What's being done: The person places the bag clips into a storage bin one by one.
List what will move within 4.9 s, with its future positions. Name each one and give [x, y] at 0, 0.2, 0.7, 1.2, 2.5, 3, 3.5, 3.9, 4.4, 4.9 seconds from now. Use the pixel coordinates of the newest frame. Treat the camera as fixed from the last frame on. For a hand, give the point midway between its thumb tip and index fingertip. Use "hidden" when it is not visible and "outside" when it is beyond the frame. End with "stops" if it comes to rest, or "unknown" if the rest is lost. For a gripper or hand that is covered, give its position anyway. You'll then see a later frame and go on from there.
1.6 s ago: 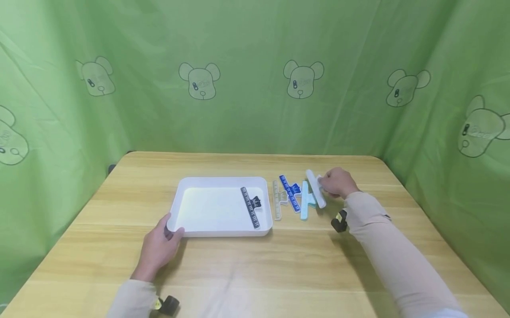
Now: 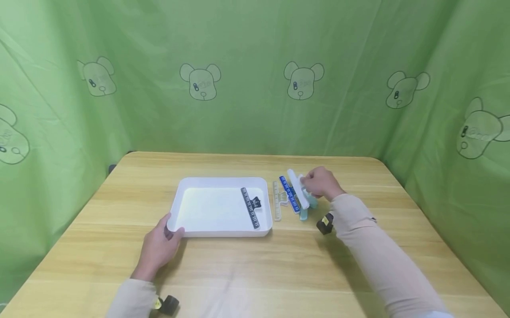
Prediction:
white bag clip: [299, 188] [296, 188] [292, 189] [287, 189] [274, 189] [269, 191] [264, 195] [261, 197] [255, 198] [251, 200]
right hand: [315, 182] [314, 183] [307, 183] [303, 182] [290, 182] [284, 184] [279, 187] [276, 189] [270, 191] [266, 192]

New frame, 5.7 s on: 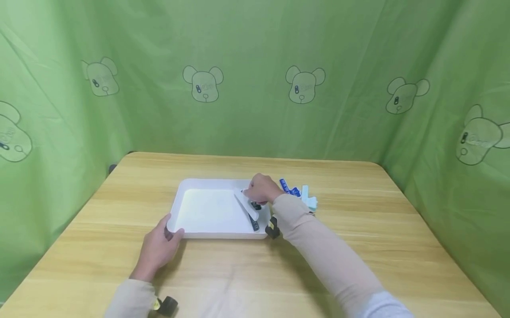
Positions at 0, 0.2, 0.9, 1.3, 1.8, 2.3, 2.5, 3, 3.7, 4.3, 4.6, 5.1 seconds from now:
white bag clip: [247, 204] [246, 205] [240, 209] stops
right hand: [262, 195] [260, 195] [259, 200] [259, 200] [260, 202] [262, 203] [264, 203] [265, 203] [268, 199] [281, 196] [290, 193] [307, 193]

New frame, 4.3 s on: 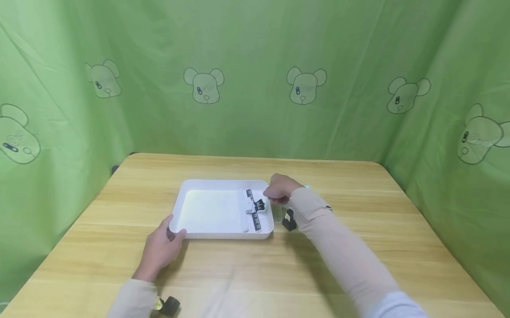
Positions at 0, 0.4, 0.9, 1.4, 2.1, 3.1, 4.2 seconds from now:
right hand: [283, 196] [291, 193] [308, 193] [321, 196] [331, 203] [328, 202] [327, 194]

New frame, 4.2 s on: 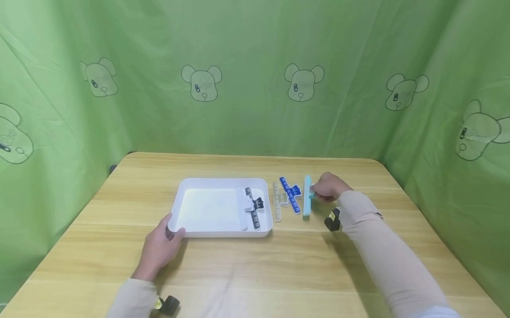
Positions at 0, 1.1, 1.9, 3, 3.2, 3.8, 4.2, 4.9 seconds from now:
light turquoise bag clip: [308, 195] [294, 190] [284, 189] [269, 188] [267, 188] [262, 190] [257, 192] [250, 195]
right hand: [325, 192] [313, 187] [302, 185] [288, 184] [286, 184] [279, 185] [275, 186] [267, 189]

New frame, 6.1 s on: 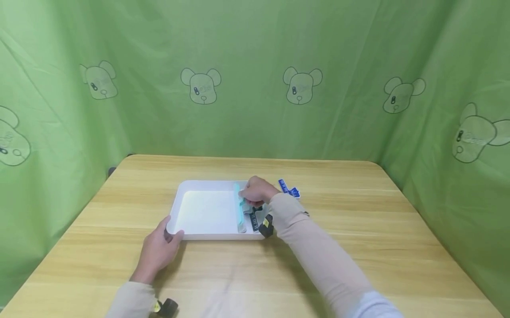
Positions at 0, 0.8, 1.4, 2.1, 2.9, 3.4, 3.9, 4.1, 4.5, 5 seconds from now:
light turquoise bag clip: [240, 205] [237, 208] [235, 209] [235, 210] [230, 211] stops
right hand: [256, 197] [251, 199] [249, 200] [248, 201] [252, 201] [260, 198] [271, 194] [277, 193] [287, 191] [297, 193]

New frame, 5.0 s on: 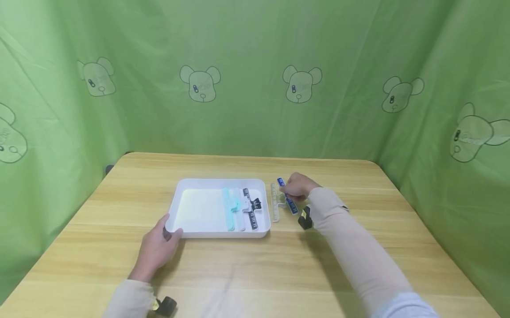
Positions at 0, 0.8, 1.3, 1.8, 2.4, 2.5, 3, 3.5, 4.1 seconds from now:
right hand: [296, 192] [307, 191] [309, 193] [306, 193] [305, 192] [305, 191] [305, 188] [304, 184] [300, 182]

